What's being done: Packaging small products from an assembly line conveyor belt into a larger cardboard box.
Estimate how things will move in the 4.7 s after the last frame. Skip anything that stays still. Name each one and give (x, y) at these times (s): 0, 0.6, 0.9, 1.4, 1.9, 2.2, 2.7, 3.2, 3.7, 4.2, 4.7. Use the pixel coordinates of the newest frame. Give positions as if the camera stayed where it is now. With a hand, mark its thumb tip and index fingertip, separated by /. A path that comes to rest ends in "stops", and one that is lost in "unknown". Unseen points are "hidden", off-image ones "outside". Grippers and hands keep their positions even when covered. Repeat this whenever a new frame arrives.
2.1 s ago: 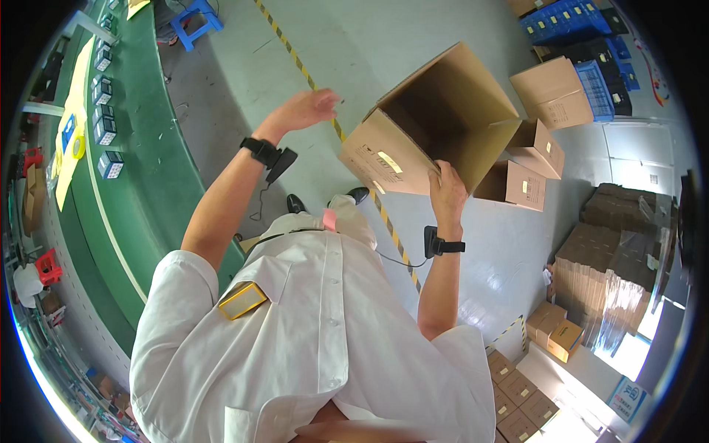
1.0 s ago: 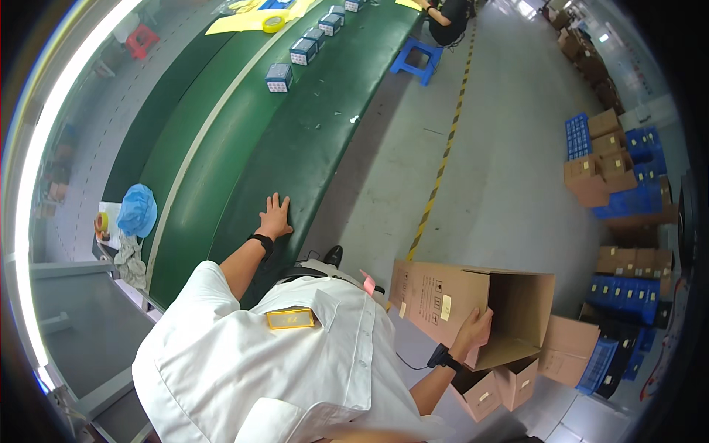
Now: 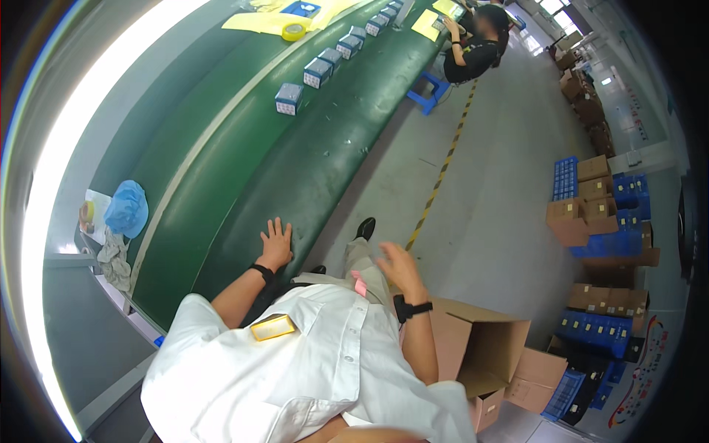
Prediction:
row of three small blue boxes: (316, 74) (316, 74) (316, 74) (309, 82) (256, 162) (241, 253) (250, 238) stops
row of three small blue boxes: (356, 39) (356, 39) (356, 39) (356, 39) (356, 39) (356, 39) (356, 39) (348, 48) (342, 49) (319, 118) (314, 211)
left hand: (289, 256)/(287, 225) (281, 232)/(264, 214) (281, 126)/(257, 102) (301, 109)/(281, 86) (255, 192)/(229, 170) (249, 283)/(219, 264) (259, 197)/(237, 169) (349, 67)/(330, 47) (342, 64)/(323, 48) (315, 146)/(292, 125) (318, 235)/(294, 214)
right hand: (379, 260)/(384, 247) (345, 125)/(336, 116) (335, 75)/(321, 57) (322, 88)/(299, 74) (267, 167)/(247, 154) (242, 252)/(226, 245) (301, 113)/(294, 103) (373, 25)/(376, 25) (344, 41)/(345, 43) (328, 106)/(328, 100) (328, 191)/(333, 179)

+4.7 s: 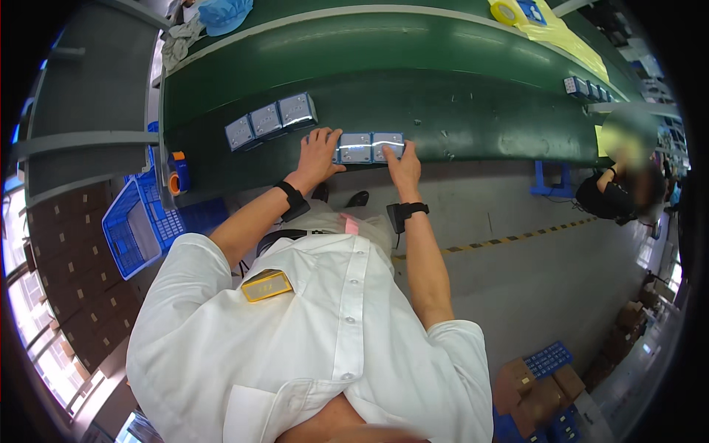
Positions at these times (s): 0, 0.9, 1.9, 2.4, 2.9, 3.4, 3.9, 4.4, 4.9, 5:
row of three small blue boxes: (357, 148) (296, 153) (346, 413) (335, 409) (345, 394) (345, 347) (342, 312) (334, 306) (340, 363) (340, 363)
left hand: (341, 170)/(341, 133) (287, 177)/(280, 141) (344, 374)/(378, 407) (343, 393)/(358, 406) (349, 379)/(362, 388) (351, 338)/(358, 350) (350, 311)/(354, 319) (345, 320)/(347, 321) (364, 392)/(369, 392) (370, 405)/(376, 409)
right hand: (387, 147)/(404, 144) (321, 167)/(309, 132) (329, 415)/(361, 426) (317, 411)/(339, 417) (329, 397)/(346, 399) (332, 351)/(344, 359) (327, 315)/(336, 325) (332, 315)/(330, 315) (371, 377)/(372, 374) (373, 389)/(375, 386)

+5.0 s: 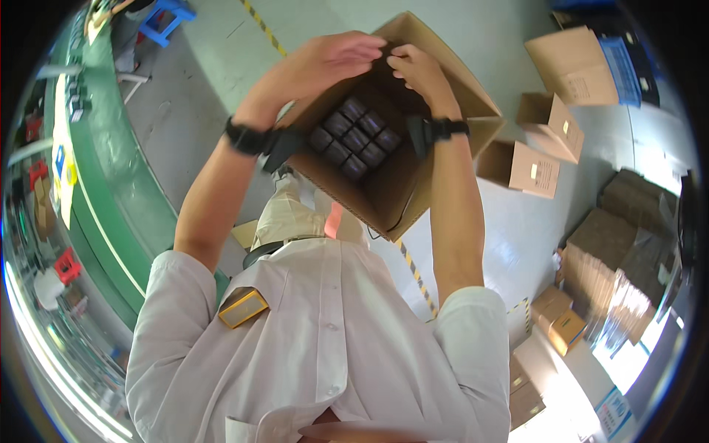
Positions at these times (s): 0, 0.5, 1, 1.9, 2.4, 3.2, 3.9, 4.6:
row of three small blue boxes: hidden (184, 277) (190, 269) (193, 271) (199, 276) (172, 232) (399, 145) (387, 117)
left hand: (362, 61)/(379, 45) (194, 267)/(175, 271) (191, 270)/(174, 281) (217, 286)/(198, 302) (213, 285)/(187, 292) (194, 230)/(157, 205) (382, 144)/(387, 103) (361, 114)/(382, 97)
right hand: (390, 59)/(395, 56) (249, 209)/(240, 184) (326, 178)/(320, 156) (194, 246)/(173, 252) (200, 263)/(182, 271) (222, 208)/(181, 183) (436, 155)/(436, 102) (400, 142)/(414, 116)

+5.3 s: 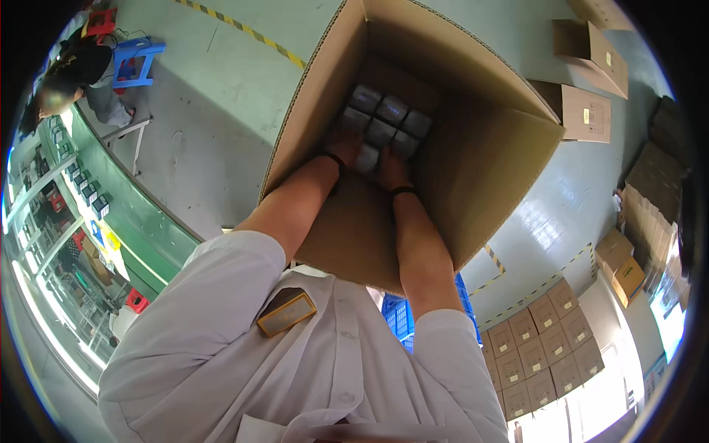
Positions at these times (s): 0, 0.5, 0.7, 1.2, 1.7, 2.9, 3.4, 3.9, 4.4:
left hand: (358, 140)/(361, 131) (355, 146)/(355, 140) (407, 127)/(410, 119) (307, 188)/(299, 148) (302, 180)/(301, 138) (309, 139)/(280, 109) (275, 180)/(261, 160) (298, 282)/(285, 281) (337, 294)/(324, 300)
right hand: (373, 173)/(387, 146) (368, 158)/(381, 145) (397, 117)/(402, 111) (390, 103)/(398, 97) (386, 106)/(397, 97) (381, 110)/(382, 84) (456, 350)/(452, 322) (350, 256)/(339, 242) (349, 194)/(350, 186)

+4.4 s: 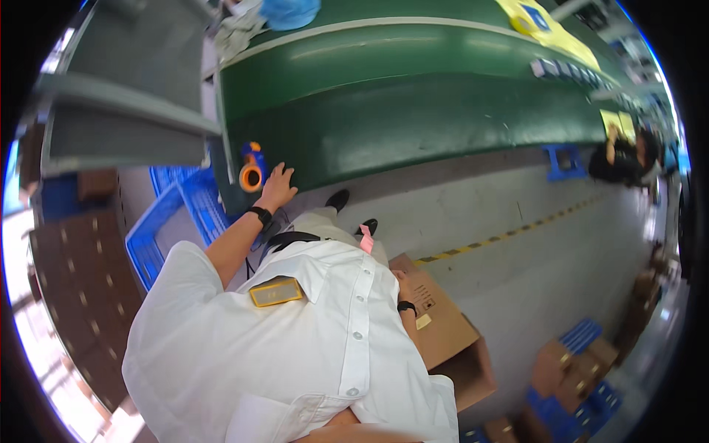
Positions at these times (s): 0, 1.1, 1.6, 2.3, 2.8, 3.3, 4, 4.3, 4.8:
left hand: (294, 193)/(290, 170) (304, 211)/(297, 181) (297, 219)/(301, 189) (285, 220)/(295, 190) unknown
right hand: (390, 271)/(390, 269) (415, 262)/(407, 263) (377, 281)/(380, 277) (447, 340)/(463, 343) (451, 334)/(460, 341) unknown

